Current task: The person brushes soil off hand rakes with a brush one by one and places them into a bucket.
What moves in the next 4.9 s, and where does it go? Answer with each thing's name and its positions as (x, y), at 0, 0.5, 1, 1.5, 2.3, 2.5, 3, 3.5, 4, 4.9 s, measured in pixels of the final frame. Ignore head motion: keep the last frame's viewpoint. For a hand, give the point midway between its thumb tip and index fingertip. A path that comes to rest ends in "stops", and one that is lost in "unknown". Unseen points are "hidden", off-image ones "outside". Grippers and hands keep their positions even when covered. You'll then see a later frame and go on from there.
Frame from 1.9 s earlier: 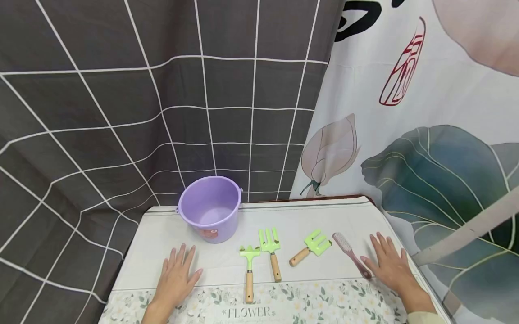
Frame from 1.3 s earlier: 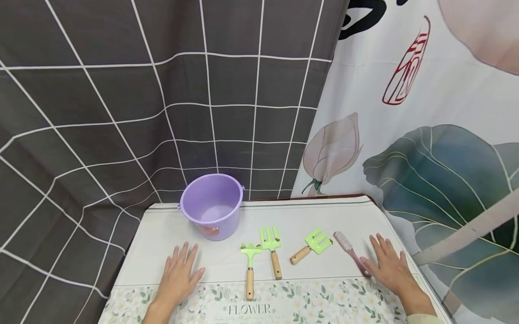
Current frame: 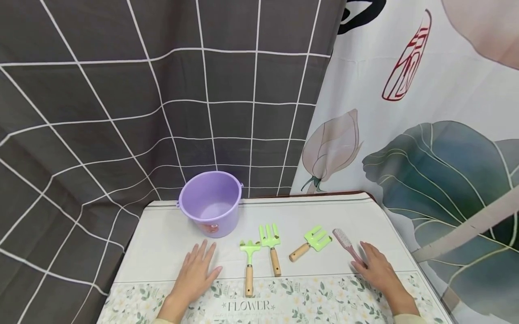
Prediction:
pink cleaning brush: (350, 249) (350, 249) (350, 249) (351, 249) (350, 250) (350, 250) (352, 249) (350, 248) (347, 245) (333, 250)
left hand: (220, 256) (229, 254) (238, 251) (246, 249) (265, 247) (268, 246) (273, 246) (271, 247) (262, 249) (245, 259)
right hand: (362, 254) (362, 255) (360, 256) (361, 258) (362, 260) (361, 260) (360, 258) (358, 258) (352, 254) (336, 256)

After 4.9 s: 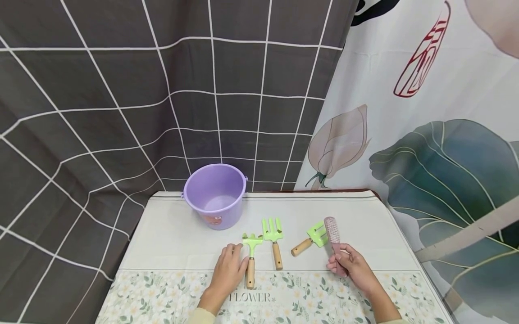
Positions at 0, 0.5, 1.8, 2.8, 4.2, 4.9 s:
pink cleaning brush: (336, 247) (334, 248) (332, 250) (336, 252) (330, 246) (324, 243)
left hand: (248, 252) (248, 256) (254, 265) (249, 261) (262, 252) (270, 250)
right hand: (338, 253) (333, 254) (334, 256) (342, 254) (336, 248) (329, 248)

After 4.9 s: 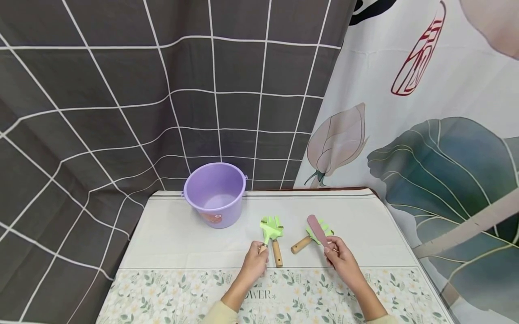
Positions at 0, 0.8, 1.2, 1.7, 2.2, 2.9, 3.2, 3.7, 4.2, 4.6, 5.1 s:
pink cleaning brush: (324, 240) (313, 235) (311, 230) (308, 230) (305, 223) (304, 218) stops
green hand rake with wooden handle: (264, 246) (269, 238) (270, 232) (271, 227) stops
left hand: (271, 248) (275, 239) (276, 234) (277, 228) (278, 226) (279, 226) (279, 227) (279, 226) (280, 227) (277, 228) (276, 228)
right hand: (328, 245) (319, 239) (317, 234) (313, 231) (309, 224) (308, 220) (309, 219) (310, 218) (311, 218) (315, 216) (313, 220)

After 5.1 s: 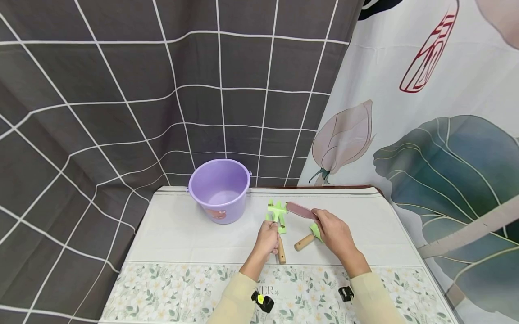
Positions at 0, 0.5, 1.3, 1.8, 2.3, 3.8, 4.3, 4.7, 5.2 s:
pink cleaning brush: (311, 215) (307, 219) (312, 213) (311, 215) (309, 218) (310, 216) (314, 214) (307, 216) (296, 222)
right hand: (317, 218) (312, 221) (318, 215) (317, 218) (315, 223) (316, 220) (320, 217) (314, 219) (301, 223)

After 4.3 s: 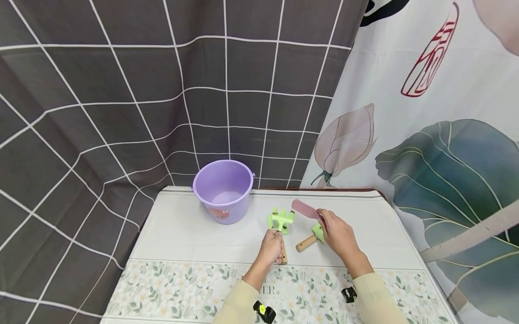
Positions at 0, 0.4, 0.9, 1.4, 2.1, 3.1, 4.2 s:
pink cleaning brush: (316, 215) (309, 217) (298, 223) (300, 223) stops
right hand: (322, 218) (316, 219) (302, 224) (305, 225) stops

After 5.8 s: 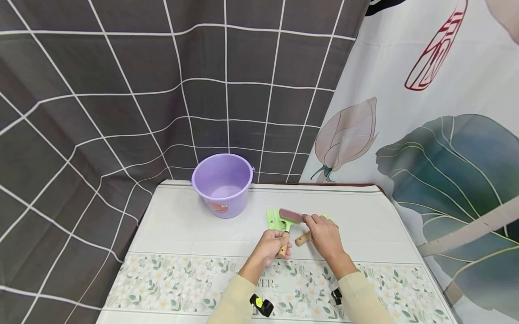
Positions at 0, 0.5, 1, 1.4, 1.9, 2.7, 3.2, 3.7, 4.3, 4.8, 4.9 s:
pink cleaning brush: (302, 219) (303, 217) (305, 215) (308, 215) (301, 221) (309, 213) (299, 223) (303, 215) (306, 222) (312, 220) (313, 218)

